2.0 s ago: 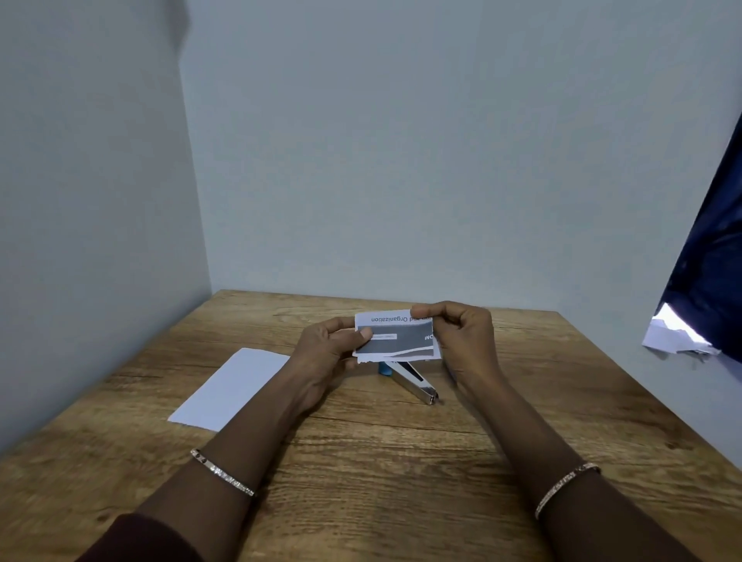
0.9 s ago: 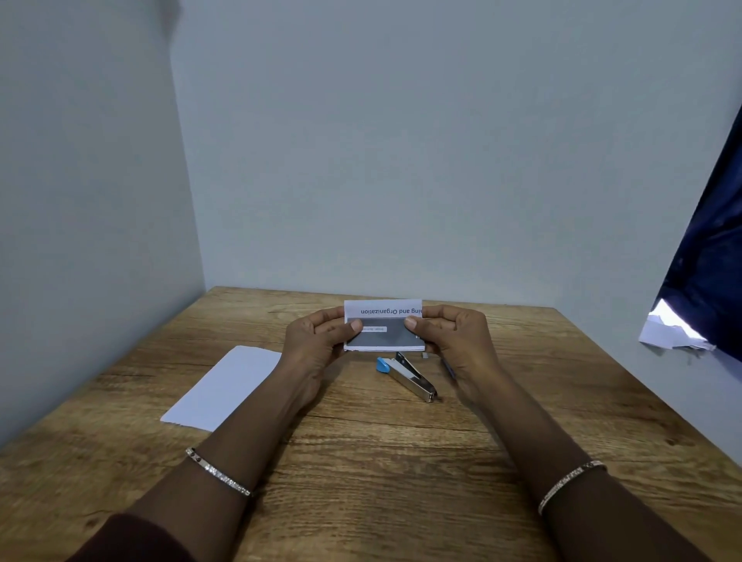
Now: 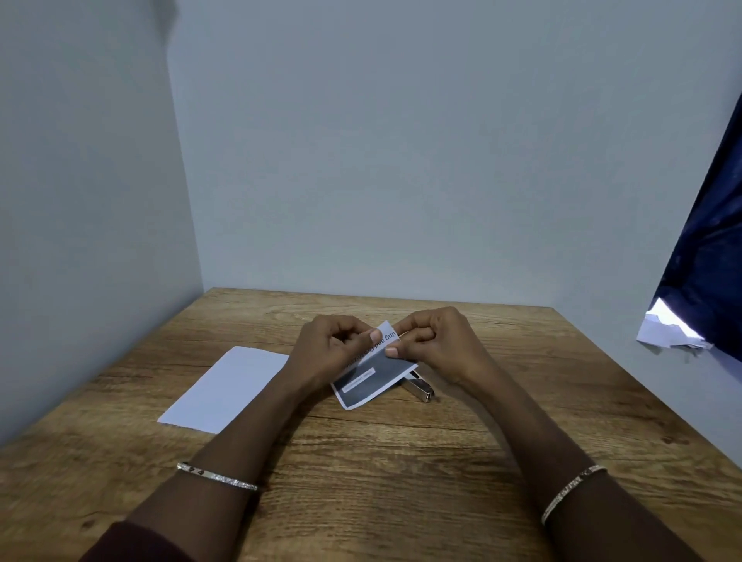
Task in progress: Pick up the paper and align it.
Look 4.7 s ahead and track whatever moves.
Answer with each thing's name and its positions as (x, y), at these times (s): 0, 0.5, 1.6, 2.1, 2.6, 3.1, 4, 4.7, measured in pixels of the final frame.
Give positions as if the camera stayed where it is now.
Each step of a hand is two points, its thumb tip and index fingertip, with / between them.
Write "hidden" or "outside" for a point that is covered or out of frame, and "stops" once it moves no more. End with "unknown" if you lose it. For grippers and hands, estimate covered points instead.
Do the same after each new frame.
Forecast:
folded printed paper: (373, 369) (365, 371) (401, 360) (419, 350) (397, 348) (421, 344) (393, 329) (352, 299)
metal stapler with blue tip: (413, 384) (413, 384) (413, 384) (413, 384) (413, 384) (413, 384) (413, 384) (402, 351)
left hand: (378, 331)/(379, 340) (376, 333)/(373, 339) (389, 346)/(383, 355) (392, 354)/(385, 363) (381, 325)/(381, 336) (392, 343)/(388, 354) (382, 346)/(380, 336) (350, 315)/(348, 311)
right hand: (387, 354)/(390, 338) (382, 355)/(386, 334) (414, 309)/(412, 319) (428, 303)/(428, 314) (386, 320)/(394, 330) (416, 302)/(422, 311) (422, 308)/(431, 298) (392, 354)/(401, 348)

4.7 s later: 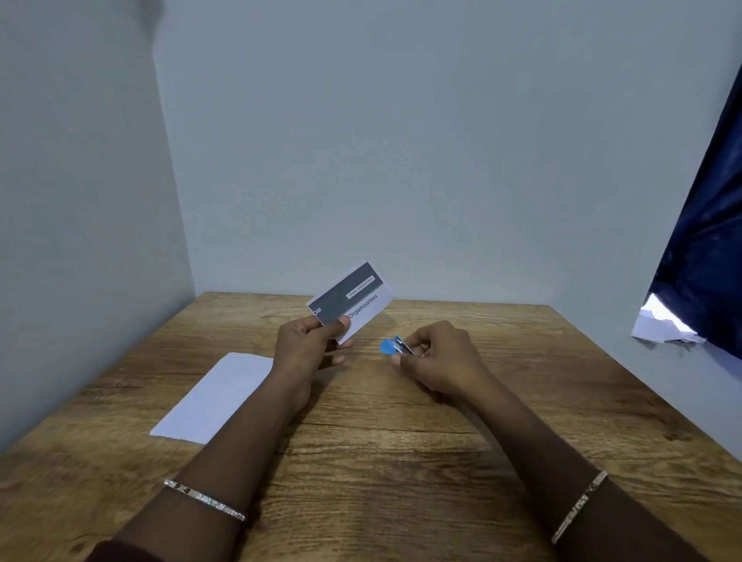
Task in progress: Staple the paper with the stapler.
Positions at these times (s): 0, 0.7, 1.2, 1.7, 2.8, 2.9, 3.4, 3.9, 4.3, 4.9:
folded printed paper: (350, 301) (374, 303) (374, 303) (372, 306) (366, 306) (367, 307) (372, 308) (376, 308) (379, 307) (368, 309)
metal stapler with blue tip: (409, 357) (392, 348) (394, 349) (430, 339) (405, 349) (401, 351) (396, 347) (395, 349) (397, 347) (405, 336)
left hand: (348, 317)/(346, 313) (366, 317)/(365, 311) (368, 318)/(368, 311) (371, 330)/(368, 319) (359, 313)/(364, 312) (360, 314)/(365, 313) (367, 315)/(371, 312) (371, 315)/(374, 314) (373, 315)/(377, 311) (360, 315)/(362, 311)
right hand: (392, 357)/(400, 351) (386, 344)/(382, 335) (390, 343)/(386, 336) (402, 322)/(416, 323) (385, 326)/(379, 330) (384, 327)/(378, 334) (390, 333)/(380, 337) (390, 337)/(383, 337) (389, 338)/(386, 339) (395, 319)/(390, 324)

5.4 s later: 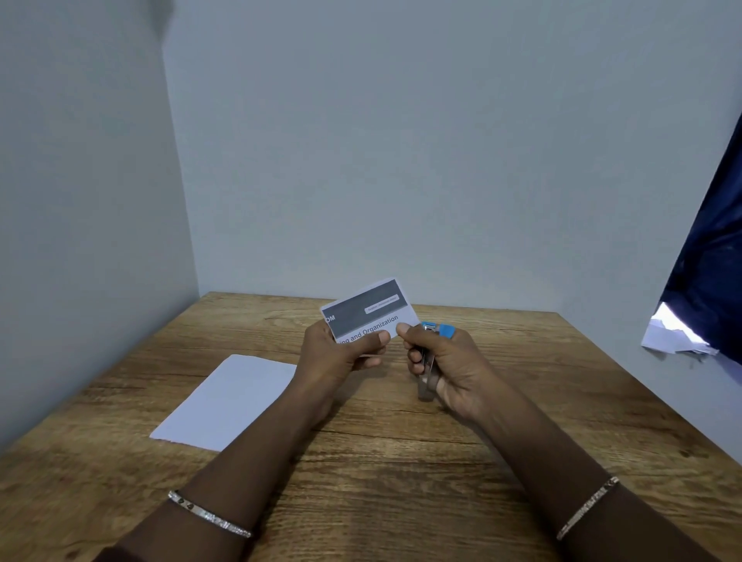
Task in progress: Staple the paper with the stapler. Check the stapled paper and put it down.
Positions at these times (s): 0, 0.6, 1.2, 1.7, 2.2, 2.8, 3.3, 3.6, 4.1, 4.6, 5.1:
folded printed paper: (370, 315) (374, 315) (367, 309) (372, 307) (381, 309) (363, 307) (361, 307) (365, 308) (364, 312) (381, 331) (383, 338)
metal stapler with blue tip: (429, 360) (437, 363) (411, 375) (410, 351) (412, 350) (418, 358) (417, 383) (422, 386) stops
left hand: (386, 335)/(375, 316) (375, 323)/(372, 316) (366, 319)/(363, 315) (378, 326)/(374, 319) (386, 328)/(383, 320) (367, 324)/(362, 314) (367, 326)/(361, 319) (371, 327)/(363, 319) (373, 330)/(353, 310) (359, 301)/(362, 306) (376, 324)/(377, 316)
right hand: (395, 331)/(401, 333) (402, 320)/(404, 335) (378, 352)/(388, 343) (394, 330)/(387, 330) (396, 334)/(391, 336) (387, 331)/(407, 327) (381, 360)/(421, 367) (391, 359)/(427, 365) (433, 322)/(424, 287) (417, 315)/(408, 319) (405, 317)/(401, 308)

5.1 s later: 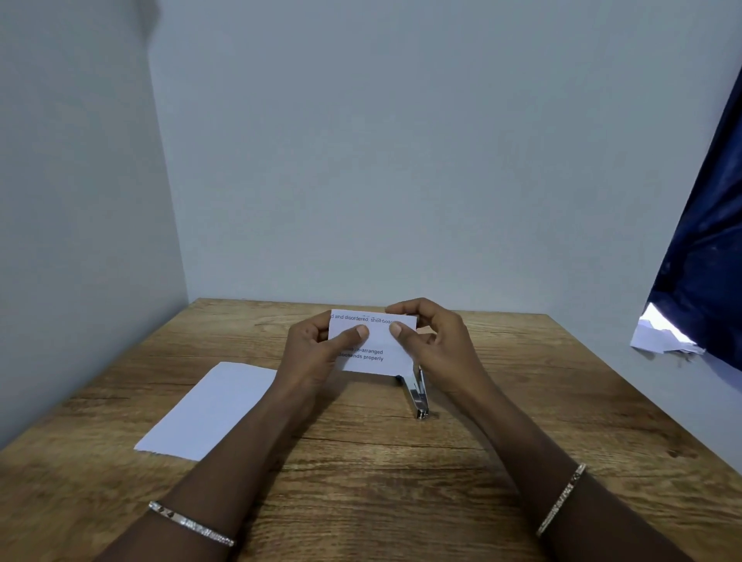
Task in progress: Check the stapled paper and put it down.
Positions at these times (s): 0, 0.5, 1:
left hand: (365, 330)/(367, 321) (374, 329)/(373, 335) (351, 318)/(367, 336)
right hand: (395, 321)/(391, 312) (383, 330)/(383, 332) (389, 326)/(386, 329)

